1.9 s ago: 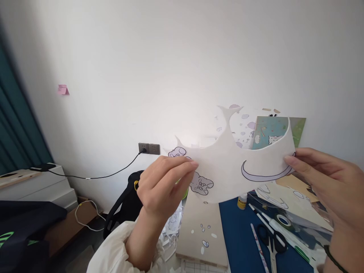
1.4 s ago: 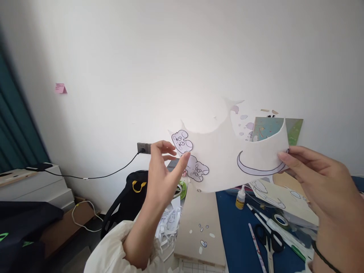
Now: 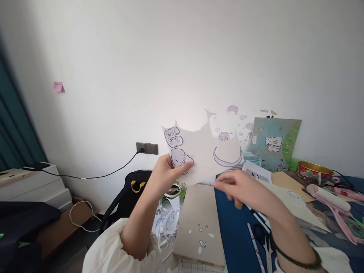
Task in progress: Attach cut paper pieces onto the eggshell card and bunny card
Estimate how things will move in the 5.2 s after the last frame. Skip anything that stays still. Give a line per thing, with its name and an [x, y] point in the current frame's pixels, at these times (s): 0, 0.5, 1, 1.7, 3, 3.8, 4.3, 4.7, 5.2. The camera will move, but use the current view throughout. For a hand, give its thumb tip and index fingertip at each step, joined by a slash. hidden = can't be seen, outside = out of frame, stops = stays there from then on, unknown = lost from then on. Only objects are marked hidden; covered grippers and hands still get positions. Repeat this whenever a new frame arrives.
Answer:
cut backing sheet with bunny stickers: [202, 153] [203, 167] [201, 155] [200, 149] [203, 154] [204, 159] [199, 155] stops
purple crescent paper sticker: [227, 164] [219, 180] [219, 171] [223, 163] [221, 166] [218, 168] [217, 169] [219, 172] [219, 169]
left hand: [195, 162]/[191, 163] [200, 170]/[197, 173] [192, 160]/[192, 159] [190, 155]/[189, 154] [196, 160]/[197, 158] [198, 168]/[204, 165] [190, 161]/[191, 158] [183, 157]/[183, 154] [186, 157]/[187, 154]
right hand: [211, 184]/[212, 190] [216, 185]/[204, 158] [224, 189]/[215, 186] [241, 154]/[239, 153] [219, 165]/[220, 164] [216, 167]/[216, 170] [223, 163]/[222, 167] [235, 159]/[229, 162] [233, 156]/[234, 157]

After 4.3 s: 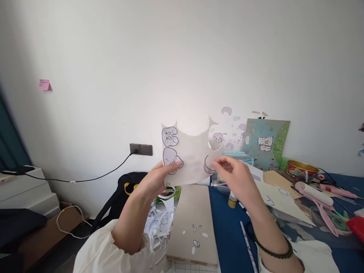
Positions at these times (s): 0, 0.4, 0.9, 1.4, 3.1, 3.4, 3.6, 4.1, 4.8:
cut backing sheet with bunny stickers: [192, 156] [190, 157] [191, 155] [198, 158] [191, 154] [189, 153] [188, 153] [186, 154] [188, 143]
purple crescent paper sticker: [209, 170] [211, 173] [211, 170] hidden [226, 158] [226, 158] [218, 154] [219, 152] [218, 156]
left hand: [183, 162]/[184, 159] [176, 159]/[177, 155] [179, 159]/[180, 155] [189, 164]/[192, 160] [182, 157]/[181, 153] unknown
right hand: [215, 164]/[215, 168] [227, 160]/[221, 163] [225, 157]/[226, 158] [209, 169]/[209, 172] [232, 151]/[233, 153] [232, 151]/[229, 153] [239, 148]/[226, 153] [219, 158]/[223, 160] [216, 162]/[211, 163]

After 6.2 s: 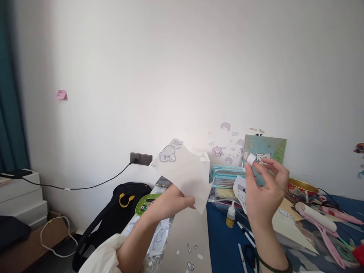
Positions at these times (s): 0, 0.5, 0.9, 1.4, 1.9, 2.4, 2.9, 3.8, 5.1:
cut backing sheet with bunny stickers: [185, 174] [200, 203] [196, 204] [199, 213] [198, 214] [198, 214] [193, 210] [186, 199] [203, 243]
purple crescent paper sticker: [250, 159] hidden hidden hidden [200, 164] [198, 165] [190, 165] [183, 176] [175, 215]
left hand: [195, 201]/[205, 194] [193, 231]/[204, 218] [196, 177]/[200, 168] [201, 180]/[202, 171] [201, 184]/[205, 174] [200, 181]/[203, 170] [186, 171]/[195, 172] [179, 163]/[183, 176] [180, 209]/[185, 210]
right hand: [246, 166]/[245, 162] [208, 182]/[195, 173] [202, 185]/[193, 175] [201, 186]/[192, 177] [203, 185]/[195, 174] [200, 186]/[191, 176] [197, 185]/[187, 174] [194, 186]/[191, 180] [207, 229]/[209, 225]

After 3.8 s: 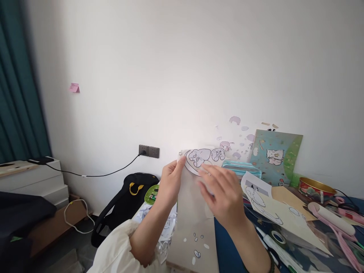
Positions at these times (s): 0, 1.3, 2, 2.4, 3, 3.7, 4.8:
cut backing sheet with bunny stickers: [193, 191] [209, 234] outside outside outside stops
purple crescent paper sticker: [191, 168] [182, 206] [247, 265] outside outside outside outside
left hand: [188, 156]/[191, 169] [188, 201]/[192, 202] outside outside outside outside outside
right hand: [202, 180]/[199, 173] [214, 222]/[216, 218] outside outside unknown

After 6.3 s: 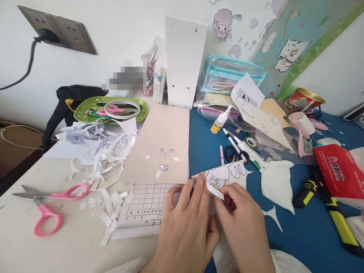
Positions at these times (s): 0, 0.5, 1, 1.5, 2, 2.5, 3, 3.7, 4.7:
purple crescent paper sticker: [214, 191] [215, 191] [216, 188] [221, 185] [222, 191] [210, 191] [212, 190] [210, 190] [213, 192]
left hand: [210, 211]/[213, 187] [210, 210]/[214, 188] [213, 212]/[214, 187] [211, 210]/[210, 184] [209, 210]/[211, 184] [207, 210]/[208, 183] [206, 210]/[208, 184] [206, 210]/[210, 177] [209, 207]/[211, 176]
right hand: [218, 194]/[217, 205] [218, 194]/[218, 205] [218, 190]/[221, 202] [221, 190]/[234, 216] [220, 192]/[237, 220] [222, 202]/[233, 219] [220, 200]/[214, 189] [212, 193]/[209, 194] [215, 199]/[211, 196]

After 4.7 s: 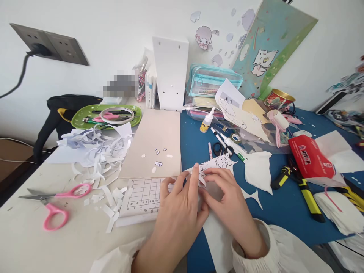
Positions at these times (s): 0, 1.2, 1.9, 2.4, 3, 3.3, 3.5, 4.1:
cut backing sheet with bunny stickers: [216, 211] [216, 211] [216, 211] [216, 212] [193, 218] [175, 225] [174, 227] [173, 229]
purple crescent paper sticker: [202, 181] [209, 189] [208, 190] [210, 191] [188, 205] [165, 210] stops
left hand: [199, 194]/[199, 167] [203, 202]/[206, 189] [198, 206]/[204, 192] [202, 193]/[199, 175] [174, 195]/[173, 176] [151, 193]/[150, 176] [150, 188]/[147, 170] [155, 182]/[149, 202]
right hand: [204, 187]/[201, 185] [220, 186]/[226, 197] [222, 188]/[226, 198] [227, 193]/[226, 200] [212, 209]/[208, 216] [186, 212]/[185, 217] [185, 211]/[184, 216] [184, 215]/[181, 218]

